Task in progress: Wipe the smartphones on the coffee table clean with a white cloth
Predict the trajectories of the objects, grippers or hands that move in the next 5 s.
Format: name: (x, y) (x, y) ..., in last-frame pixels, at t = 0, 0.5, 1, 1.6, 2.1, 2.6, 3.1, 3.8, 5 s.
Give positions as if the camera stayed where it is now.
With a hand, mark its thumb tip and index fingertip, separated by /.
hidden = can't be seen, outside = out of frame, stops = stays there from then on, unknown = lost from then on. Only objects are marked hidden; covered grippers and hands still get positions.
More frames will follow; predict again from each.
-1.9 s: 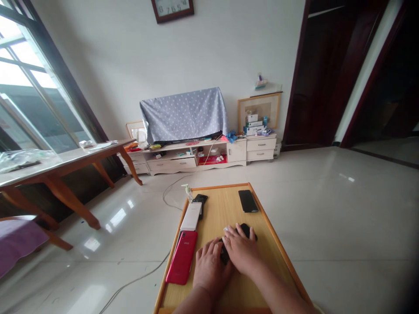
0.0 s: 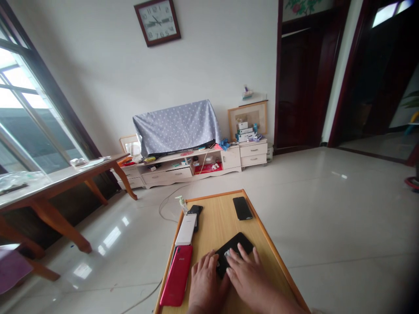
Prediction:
small white cloth: (228, 253) (232, 251) (233, 248) (241, 240) (238, 239) (232, 236) (239, 234) (228, 254) (233, 258)
right hand: (230, 268)/(226, 253) (233, 265)/(230, 251) (234, 263)/(232, 249) (238, 257)/(237, 243) (236, 252)/(235, 241) (231, 247)/(229, 237) (237, 245)/(237, 233) (229, 269)/(228, 253) (243, 251)/(241, 246)

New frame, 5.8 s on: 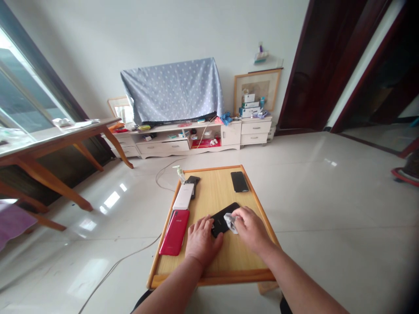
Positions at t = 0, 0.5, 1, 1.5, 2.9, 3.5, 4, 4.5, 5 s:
small white cloth: (230, 222) (237, 208) (236, 205) (232, 202) (237, 204) (240, 210) (238, 215) stops
right hand: (239, 219)/(233, 218) (233, 221)/(231, 211) (229, 217)/(227, 208) (228, 209)/(227, 202) (230, 217)/(230, 207) (232, 225)/(232, 213) (231, 231)/(231, 218) (232, 232)/(234, 218) (232, 232)/(231, 219)

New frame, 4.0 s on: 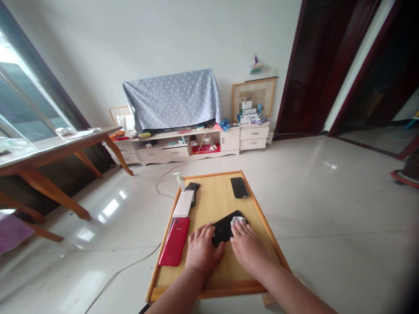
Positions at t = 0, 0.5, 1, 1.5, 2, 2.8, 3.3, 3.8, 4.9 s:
small white cloth: (238, 222) (242, 221) (240, 223) (230, 225) (226, 225) (235, 211) (234, 209) (235, 208) (223, 222)
right hand: (232, 238)/(231, 225) (233, 240)/(235, 225) (233, 239)/(231, 226) (227, 241)/(225, 227) (225, 240)/(221, 226) (228, 220)/(226, 213) (228, 219)/(226, 212) (230, 218)/(229, 211) (221, 234)/(218, 222)

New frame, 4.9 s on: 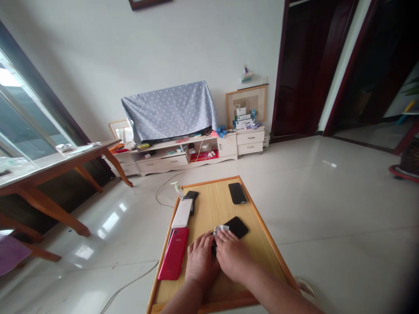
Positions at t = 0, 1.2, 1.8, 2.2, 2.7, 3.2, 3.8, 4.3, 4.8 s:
black smartphone: (230, 234) (228, 234) (228, 235) (227, 235) (225, 235) (225, 247) (224, 242) stops
small white cloth: (221, 230) (242, 230) (245, 226) (233, 235) (230, 240) (229, 244) (231, 236) (230, 236) (235, 241)
right hand: (220, 244)/(216, 231) (239, 253)/(235, 235) (241, 247)/(237, 231) (236, 240)/(230, 231) (230, 243)/(229, 226) (236, 243)/(235, 245) (242, 237)/(236, 238) (236, 239)/(234, 236) (240, 232)/(240, 236)

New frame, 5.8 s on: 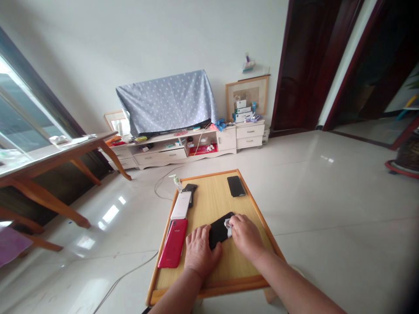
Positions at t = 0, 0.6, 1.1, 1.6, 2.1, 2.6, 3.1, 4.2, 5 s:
small white cloth: (228, 226) (232, 217) (234, 216) (234, 216) (234, 214) (230, 215) (226, 217) (216, 215) (225, 206)
right hand: (236, 226)/(231, 226) (234, 232)/(229, 220) (236, 231)/(231, 220) (235, 230)/(231, 219) (232, 228)/(231, 219) (229, 228)/(227, 220) (226, 229)/(222, 221) (220, 221)/(216, 216) (225, 216)/(223, 210)

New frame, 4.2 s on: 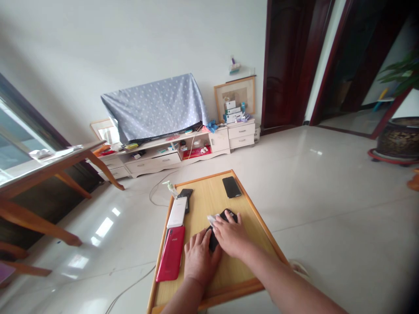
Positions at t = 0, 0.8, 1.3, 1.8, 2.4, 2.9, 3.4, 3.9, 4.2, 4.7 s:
small white cloth: (212, 220) (221, 210) (220, 212) (225, 211) (229, 215) (234, 217) (235, 220) (231, 220) (225, 223) (221, 219)
left hand: (217, 246)/(212, 232) (215, 249)/(205, 230) (214, 250)/(205, 230) (215, 249)/(207, 231) (215, 249)/(208, 232) (216, 248)/(208, 232) (215, 249)/(208, 232) (215, 249)/(208, 232) (215, 249)/(207, 232) (212, 253)/(205, 234)
right hand: (216, 226)/(212, 221) (221, 220)/(219, 214) (220, 223)/(219, 215) (226, 224)/(223, 215) (231, 228)/(228, 219) (236, 230)/(233, 221) (238, 233)/(235, 223) (232, 235)/(228, 226) (228, 236)/(224, 228) (222, 233)/(220, 225)

